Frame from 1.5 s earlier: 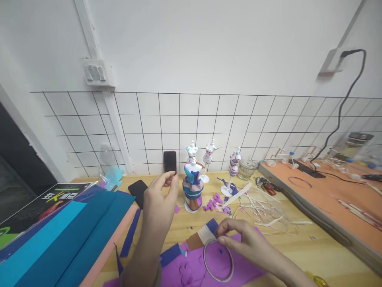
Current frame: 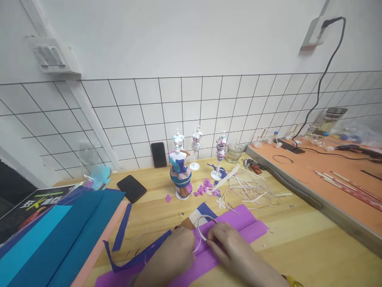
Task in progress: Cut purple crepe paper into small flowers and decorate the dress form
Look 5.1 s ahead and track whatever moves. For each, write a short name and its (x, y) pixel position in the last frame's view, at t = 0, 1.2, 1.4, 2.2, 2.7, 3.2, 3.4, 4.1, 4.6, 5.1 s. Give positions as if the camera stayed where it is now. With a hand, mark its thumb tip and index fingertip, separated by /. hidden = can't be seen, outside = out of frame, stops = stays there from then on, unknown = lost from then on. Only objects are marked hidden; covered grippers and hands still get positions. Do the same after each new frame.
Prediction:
thin roll of white tape: (207, 228) (210, 226) (210, 226) (212, 227) (213, 228) (212, 228) (213, 228) (212, 219) stops
small yellow-handled scissors: hidden outside outside outside outside outside outside outside (221, 256) (226, 231)
left hand: (190, 255)/(189, 261) (203, 244)/(198, 255) (205, 253)/(201, 254) (209, 243)/(212, 247) (208, 244)/(214, 249) (210, 241)/(214, 248) (208, 239)/(210, 248) (206, 219)/(209, 222) (206, 221)/(208, 220) (207, 222)/(209, 220)
right hand: (210, 239)/(209, 246) (213, 240)/(211, 246) (214, 239)/(211, 246) (215, 246)/(211, 248) (211, 251)/(214, 247) (208, 255)/(215, 244) (209, 256)/(214, 243) outside unknown

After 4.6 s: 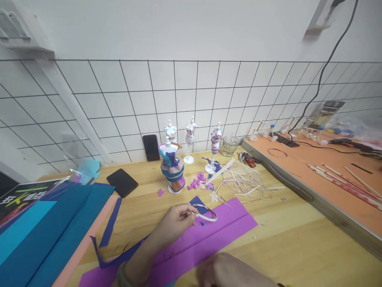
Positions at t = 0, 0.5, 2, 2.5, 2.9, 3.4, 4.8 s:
thin roll of white tape: (204, 212) (204, 213) (207, 236) (208, 231) (210, 233) (210, 230) (208, 229)
small yellow-handled scissors: (209, 257) (215, 230) (221, 219) (218, 222) (219, 221) (220, 219) (216, 223)
left hand: (197, 216)/(200, 214) (198, 217)/(201, 215) (207, 222)/(207, 219) (206, 218)/(203, 214) (208, 220)/(205, 213) (206, 220)/(205, 208) (204, 212)/(204, 210)

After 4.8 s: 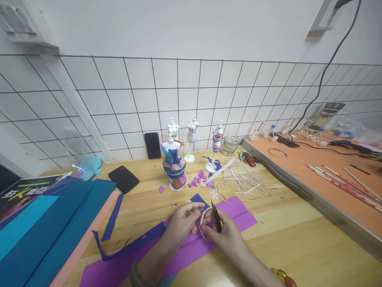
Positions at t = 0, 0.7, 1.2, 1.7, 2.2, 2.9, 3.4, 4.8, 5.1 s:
thin roll of white tape: (208, 224) (205, 221) (194, 215) (195, 218) (196, 224) (195, 219) (200, 223) hidden (197, 231)
small yellow-handled scissors: (217, 218) (213, 214) (210, 215) (210, 217) (209, 219) (208, 219) (215, 201) hidden hidden
left hand: (205, 208)/(205, 206) (206, 210)/(205, 203) (202, 214)/(206, 205) (204, 219)/(209, 213) (204, 222)/(208, 220) (202, 224)/(205, 212) (200, 235)/(205, 205) (210, 243)/(215, 211) (207, 235)/(214, 215)
right hand: (204, 226)/(205, 222) (208, 215)/(208, 227) (210, 215)/(213, 229) (211, 216)/(216, 233) (210, 218)/(218, 235) (209, 219)/(218, 236) (217, 205)/(215, 212) (214, 210)/(212, 218) (213, 212)/(214, 221)

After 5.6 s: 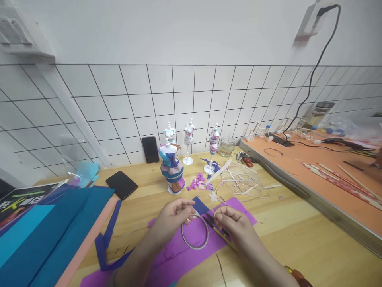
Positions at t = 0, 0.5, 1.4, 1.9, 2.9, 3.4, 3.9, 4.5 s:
small piece of tape: (215, 214) (207, 218) (203, 222) (203, 222) (202, 216) (205, 218) stops
left hand: (195, 208)/(195, 204) (162, 191)/(162, 191) (198, 222)/(205, 228) (200, 223)/(207, 226) (201, 213)/(201, 222) (206, 212)/(204, 223) (207, 215)/(207, 225) (205, 209)/(210, 228)
right hand: (215, 213)/(216, 221) (207, 218)/(208, 226) (205, 224)/(205, 233) (206, 222)/(205, 230) (205, 217)/(203, 228) (208, 219)/(206, 223) (207, 220)/(207, 227) (206, 223)/(206, 223)

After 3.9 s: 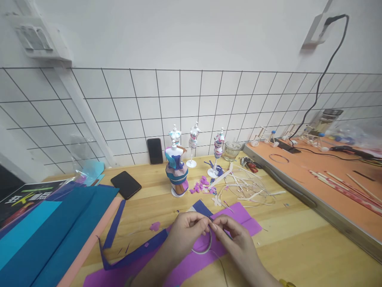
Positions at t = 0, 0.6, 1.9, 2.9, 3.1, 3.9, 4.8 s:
small piece of tape: (209, 222) (210, 220) (208, 230) (205, 224) (205, 222) (199, 220) (175, 194)
left hand: (212, 219)/(212, 229) (210, 213)/(215, 232) (206, 233)/(210, 245) (200, 221)/(202, 235) (200, 223)/(202, 237) (184, 209)/(186, 205) (170, 197)/(181, 194)
right hand: (212, 224)/(211, 231) (211, 227)/(211, 227) (210, 234)/(211, 226) (208, 232)/(206, 227) (209, 228)/(207, 226) (199, 222)/(197, 227) (173, 191)/(175, 202)

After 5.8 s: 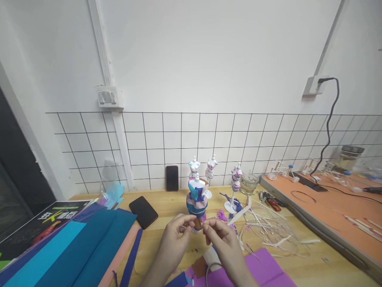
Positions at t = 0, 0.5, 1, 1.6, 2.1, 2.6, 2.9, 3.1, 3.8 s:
dress form in blue and teal paper dress: (197, 203) (196, 204) (196, 204) (183, 218) (186, 218) stops
small piece of tape: (202, 223) (200, 202) (199, 202) (191, 211) (190, 211) hidden hidden hidden hidden
left hand: (193, 224)/(198, 218) (191, 202)/(186, 188) (199, 197)/(195, 180) (186, 205)/(181, 189) (189, 212)/(188, 193) (189, 212)/(190, 196) (189, 212)/(191, 197) (189, 212)/(191, 197) (189, 208)/(190, 204)
right hand: (203, 222)/(203, 232) (201, 203)/(197, 208) (201, 203)/(198, 209) (193, 211)/(190, 219) stops

